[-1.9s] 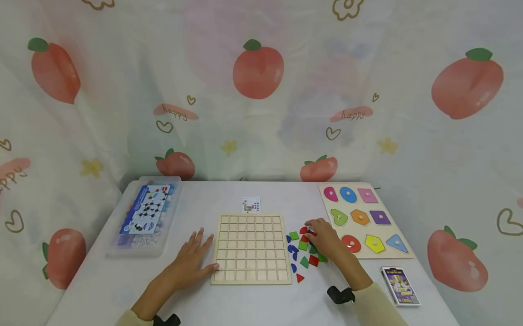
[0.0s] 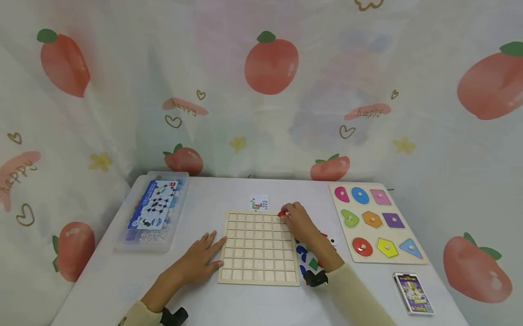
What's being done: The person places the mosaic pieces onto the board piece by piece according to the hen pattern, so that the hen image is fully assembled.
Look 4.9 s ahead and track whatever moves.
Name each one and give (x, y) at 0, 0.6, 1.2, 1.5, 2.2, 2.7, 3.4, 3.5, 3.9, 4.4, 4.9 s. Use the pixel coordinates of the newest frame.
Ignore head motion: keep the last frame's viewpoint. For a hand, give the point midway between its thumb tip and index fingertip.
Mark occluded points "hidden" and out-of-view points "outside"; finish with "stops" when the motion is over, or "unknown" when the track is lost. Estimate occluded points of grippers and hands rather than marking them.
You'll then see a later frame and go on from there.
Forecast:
red quarter-circle piece: (282, 214) (247, 222) (240, 225) stops
red triangle piece: (324, 235) (324, 235) (324, 235) (324, 235) (324, 235) (324, 235) (323, 232) (323, 232) (320, 226) (279, 220) (236, 232)
right hand: (290, 214) (255, 221) (249, 223) (250, 225) (290, 226) (332, 236) (330, 232) (330, 232) (328, 226) (289, 220) (247, 232)

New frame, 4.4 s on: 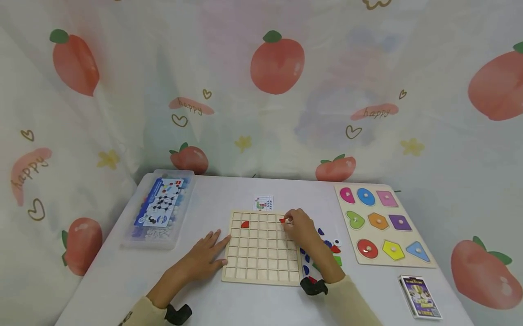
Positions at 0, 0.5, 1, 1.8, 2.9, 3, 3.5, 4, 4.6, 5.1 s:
red triangle piece: (283, 220) (240, 230) stops
white eye piece: (337, 242) (337, 242) (337, 242) (337, 242) (337, 242) (337, 240) (334, 234) (330, 232) (328, 230) (308, 222)
right hand: (293, 220) (251, 231) (246, 231) (245, 231) (344, 242) (345, 241) (341, 235) (338, 232) (336, 231) (317, 223)

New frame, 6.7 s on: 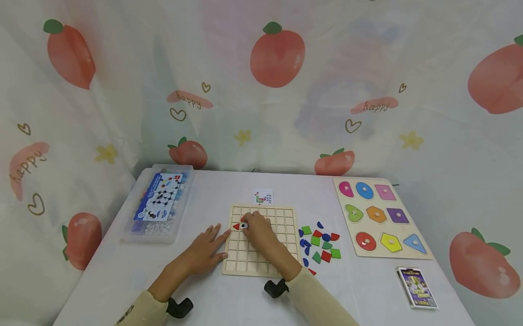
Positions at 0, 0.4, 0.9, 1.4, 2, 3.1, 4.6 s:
light green square piece: (306, 230) (306, 230) (306, 230) (306, 230) (307, 226) (285, 222) (243, 235)
right hand: (252, 226) (252, 229) (275, 222) (316, 228) (315, 227) (293, 220) (252, 237)

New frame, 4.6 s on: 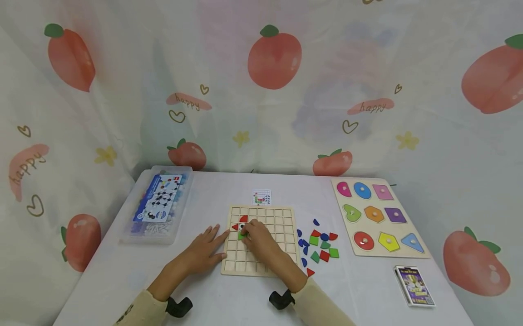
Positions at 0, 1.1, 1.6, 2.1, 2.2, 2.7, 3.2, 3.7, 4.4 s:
light green square piece: (314, 241) (314, 240) (310, 235) (309, 236) (309, 235) (282, 232) (250, 241) (241, 245) (241, 245)
right hand: (251, 237) (320, 241) (318, 236) (318, 238) (317, 236) (290, 231) (260, 240) (251, 246) (268, 241)

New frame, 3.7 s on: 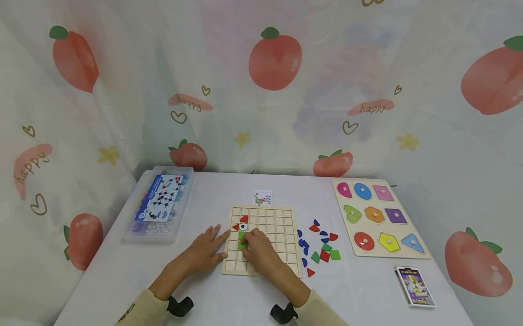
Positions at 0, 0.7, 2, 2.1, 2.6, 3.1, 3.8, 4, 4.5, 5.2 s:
dark green quarter-circle piece: (327, 248) (327, 248) (314, 241) (313, 239) (312, 236) (310, 233) (245, 252) stops
right hand: (251, 246) (268, 241) (325, 243) (325, 241) (320, 236) (315, 234) (253, 252) (248, 258) (249, 258) (250, 255)

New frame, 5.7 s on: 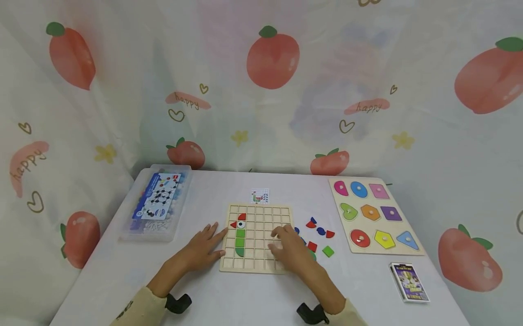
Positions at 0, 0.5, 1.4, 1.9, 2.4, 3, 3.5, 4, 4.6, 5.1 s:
light green square piece: (328, 251) (328, 251) (321, 240) (282, 240) (252, 251) stops
right hand: (279, 242) (337, 252) (327, 241) (290, 240) (261, 252) (257, 254) (296, 247) (318, 255) stops

